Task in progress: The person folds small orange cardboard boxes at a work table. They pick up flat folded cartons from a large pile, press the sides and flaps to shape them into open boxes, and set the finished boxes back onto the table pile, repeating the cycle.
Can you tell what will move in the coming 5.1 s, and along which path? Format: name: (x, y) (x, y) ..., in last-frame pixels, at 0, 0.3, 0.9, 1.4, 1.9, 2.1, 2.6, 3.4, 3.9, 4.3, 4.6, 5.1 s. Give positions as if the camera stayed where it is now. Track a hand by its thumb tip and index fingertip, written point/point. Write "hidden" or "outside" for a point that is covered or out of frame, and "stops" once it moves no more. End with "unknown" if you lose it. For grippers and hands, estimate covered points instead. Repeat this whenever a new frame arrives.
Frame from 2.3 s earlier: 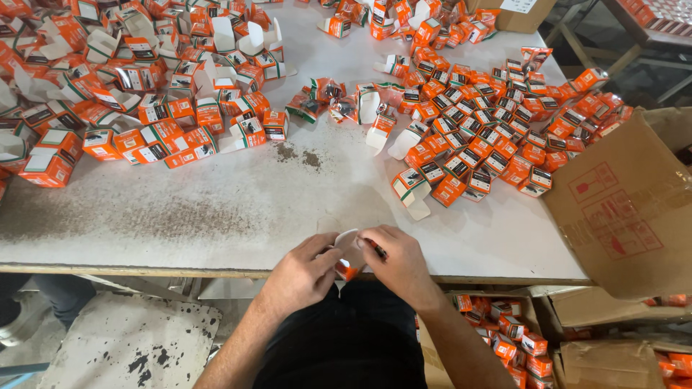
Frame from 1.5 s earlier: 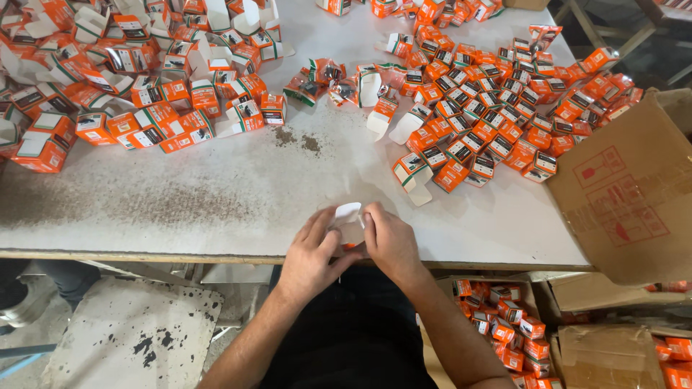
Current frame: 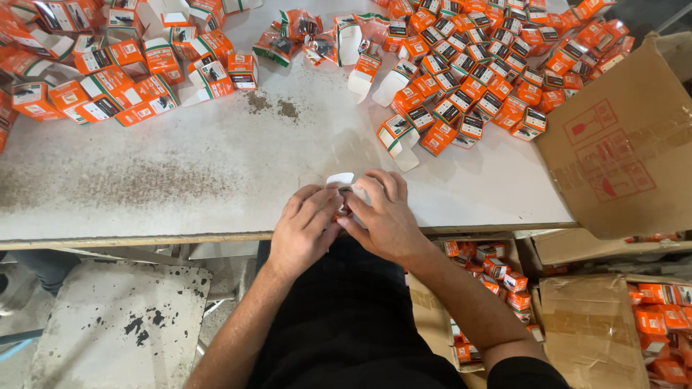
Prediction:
small orange carton: (342, 199) (344, 197) (342, 204) (342, 203) (198, 116) (206, 79) stops
small orange carton: (397, 135) (397, 135) (397, 135) (397, 135) (391, 136) (370, 142) (250, 195) (299, 188) (328, 204) (327, 200) (332, 193) (332, 199)
orange and green plastic packet: (320, 48) (320, 48) (320, 48) (320, 48) (320, 48) (320, 48) (311, 42) (353, 190) (362, 195) (366, 198) (369, 201) (335, 204)
left hand: (335, 223)/(337, 199) (340, 219)/(340, 205) (337, 223)/(324, 198) (338, 224)/(336, 209) (235, 174)/(218, 137) (282, 208)/(269, 175) (270, 207)/(237, 172) (314, 207)/(290, 181) (316, 217)/(315, 204) (334, 215)/(321, 198) (335, 212)/(327, 173) (334, 220)/(327, 179)
right hand: (342, 222)/(347, 200) (353, 217)/(359, 186) (345, 220)/(342, 198) (349, 215)/(342, 203) (399, 147)/(378, 125) (367, 138)/(361, 125) (278, 70)/(283, 37) (355, 182)/(345, 174) (346, 186)/(349, 178) (334, 190)/(338, 177) (369, 213)/(375, 176) (348, 213)/(334, 194)

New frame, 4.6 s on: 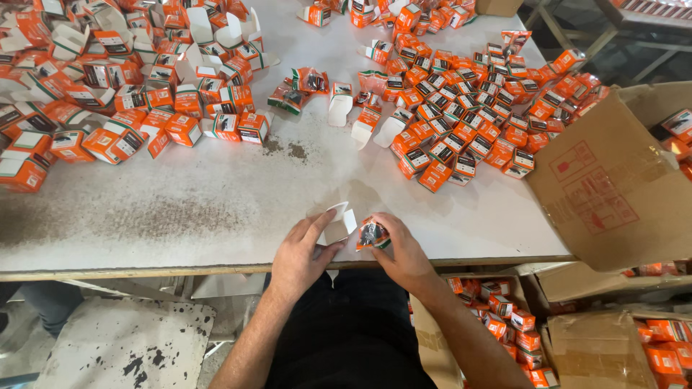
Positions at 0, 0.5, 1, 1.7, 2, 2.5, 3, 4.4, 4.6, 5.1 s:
small orange carton: (337, 227) (337, 232) (339, 228) (336, 226) (338, 236) (339, 233) (312, 201) hidden hidden hidden
small orange carton: (341, 103) (341, 103) (341, 103) (341, 103) (341, 103) (341, 103) (341, 103) (340, 189) (331, 193) (316, 192)
orange and green plastic packet: (372, 234) (340, 237) (337, 234) hidden hidden hidden hidden hidden hidden hidden
orange and green plastic packet: (373, 83) (373, 83) (373, 83) (373, 83) (373, 83) (373, 83) (373, 83) (373, 83) (384, 102) (372, 155)
orange and green plastic packet: (288, 96) (288, 96) (288, 96) (288, 96) (288, 96) (288, 96) (288, 96) (334, 106) (355, 119) (336, 124)
orange and green plastic packet: (311, 81) (311, 81) (311, 81) (311, 81) (311, 81) (311, 81) (311, 81) (354, 114) (374, 122) (374, 135)
left hand: (339, 246)/(332, 209) (339, 254)/(332, 215) (338, 250)/(320, 233) (338, 249)/(334, 234) (331, 252)/(320, 237) (342, 251)/(327, 232) (308, 223)/(315, 208) (352, 110)/(343, 82) (370, 134)/(369, 114) (313, 200)/(322, 174)
right hand: (372, 247)/(377, 212) (352, 247)/(339, 228) (340, 247)/(339, 228) (343, 240)/(344, 223) (344, 253)/(338, 232) (344, 244)/(339, 232) (353, 226)/(342, 208) (356, 186)/(354, 174) (390, 116)/(389, 89) (377, 151)/(379, 147)

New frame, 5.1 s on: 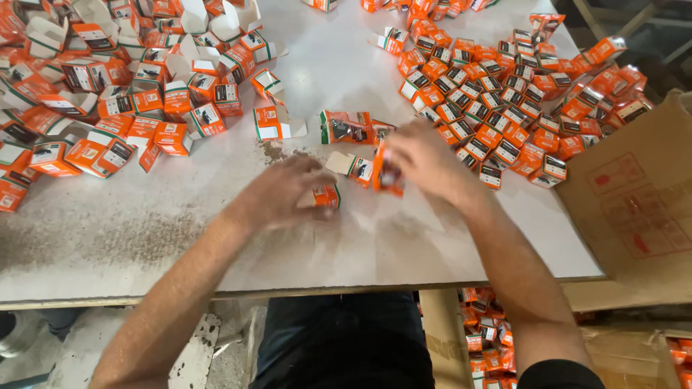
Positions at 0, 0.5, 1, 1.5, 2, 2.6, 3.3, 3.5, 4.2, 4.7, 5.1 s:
small orange carton: (322, 196) (287, 217) (336, 223) (347, 246) (341, 231) (342, 226) (352, 231) stops
orange and green plastic packet: (388, 171) (392, 214) (396, 260) (388, 258) (379, 256) (373, 260) (339, 256) (339, 256) (341, 260) hidden hidden
left hand: (320, 211)/(330, 182) (307, 240)/(269, 207) (347, 254)/(329, 215) (333, 270)/(349, 251) (347, 258)/(336, 231) (338, 258)/(341, 215) (347, 262)/(352, 226) (347, 263)/(349, 227) (347, 263)/(340, 237) (346, 252)/(333, 237) (348, 253)/(330, 223)
right hand: (390, 155)/(392, 150) (380, 252)/(366, 231) (389, 218)/(379, 218) (371, 239)/(369, 228) (359, 229)/(363, 222) (379, 254)/(382, 231) (352, 240)/(355, 229) (355, 248)/(356, 230) (347, 265)/(353, 231) (355, 236)/(341, 219) (352, 247)/(344, 228)

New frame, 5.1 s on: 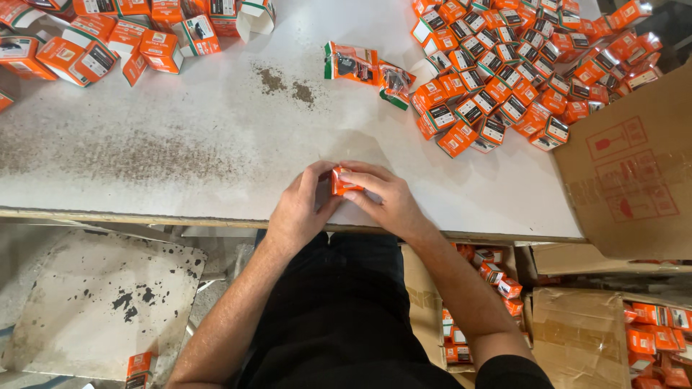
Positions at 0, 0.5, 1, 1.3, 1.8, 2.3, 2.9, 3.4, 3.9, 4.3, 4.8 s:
small orange carton: hidden hidden hidden outside (35, 74) (322, 197) (351, 220) (348, 186) (350, 186) (348, 181) (344, 181)
orange and green plastic packet: (351, 63) (351, 63) (348, 61) (317, 116) (340, 155) (367, 201) (369, 197) (380, 179) (375, 183) (397, 203) (348, 176)
left hand: (343, 198)/(328, 166) (340, 205)/(337, 198) (119, 101)/(53, 54) (32, 91)/outside (58, 92)/(9, 74) (322, 212)/(298, 182) (327, 238)/(350, 205) (315, 203)/(332, 174) (351, 207)/(334, 188) (346, 202)/(346, 156) (345, 205)/(342, 151)
right hand: (348, 193)/(342, 172) (347, 205)/(341, 182) (322, 81)/(328, 36) (308, 123)/(313, 106) (365, 193)/(361, 187) (346, 202)/(343, 179) (353, 214)/(350, 188) (367, 177)/(360, 174) (367, 175)/(359, 160) (389, 205)/(388, 180) (356, 191)/(354, 175)

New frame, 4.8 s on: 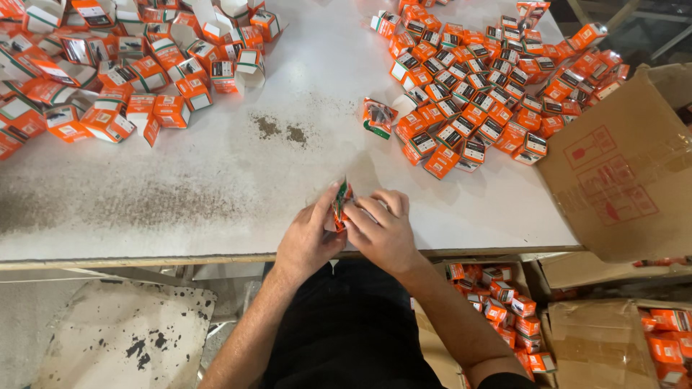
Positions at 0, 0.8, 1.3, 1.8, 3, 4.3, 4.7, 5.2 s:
small orange carton: (250, 68) (250, 68) (250, 68) (250, 68) (251, 59) (333, 228) (343, 217) (336, 208)
orange and green plastic packet: (378, 117) (378, 117) (378, 117) (378, 117) (377, 107) (358, 234) (374, 218) (365, 219)
left hand: (343, 234)/(335, 185) (343, 236)/(345, 211) (340, 229)/(341, 215) (345, 234)/(332, 217) (259, 72)/(261, 41) (325, 226)/(318, 220) (330, 221)/(320, 220) (341, 228)/(328, 204)
right hand: (351, 220)/(347, 206) (349, 225)/(352, 209) (347, 229)/(346, 200) (353, 235)/(348, 213) (335, 118)/(349, 86) (344, 220)/(344, 213) (360, 209)/(359, 201) (368, 236)/(370, 202)

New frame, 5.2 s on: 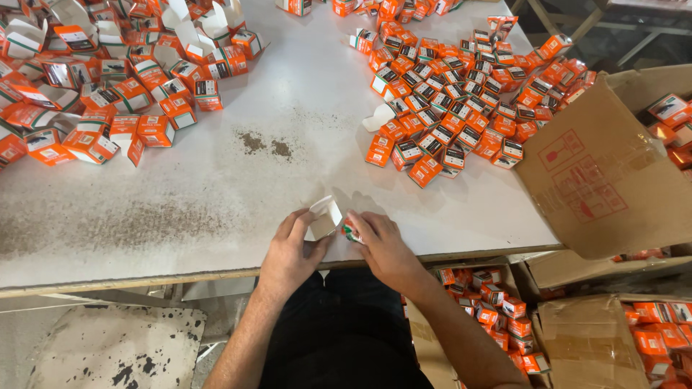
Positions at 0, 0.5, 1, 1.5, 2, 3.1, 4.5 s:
small orange carton: (323, 219) (328, 224) (326, 225) (327, 219) (326, 220) (325, 226) (388, 192)
orange and green plastic packet: (353, 229) (335, 227) (330, 236) (329, 221) (326, 225) hidden hidden
left hand: (328, 239)/(315, 216) (326, 250)/(327, 210) (325, 250)/(326, 209) (332, 243)/(324, 211) (327, 247)/(319, 223) (322, 243)/(317, 230) (230, 129)/(215, 82)
right hand: (356, 246)/(356, 212) (345, 251)/(323, 230) (341, 232)/(330, 218) (330, 229)/(326, 214) (330, 233)/(329, 215) (339, 234)/(326, 214) (390, 209)/(394, 190)

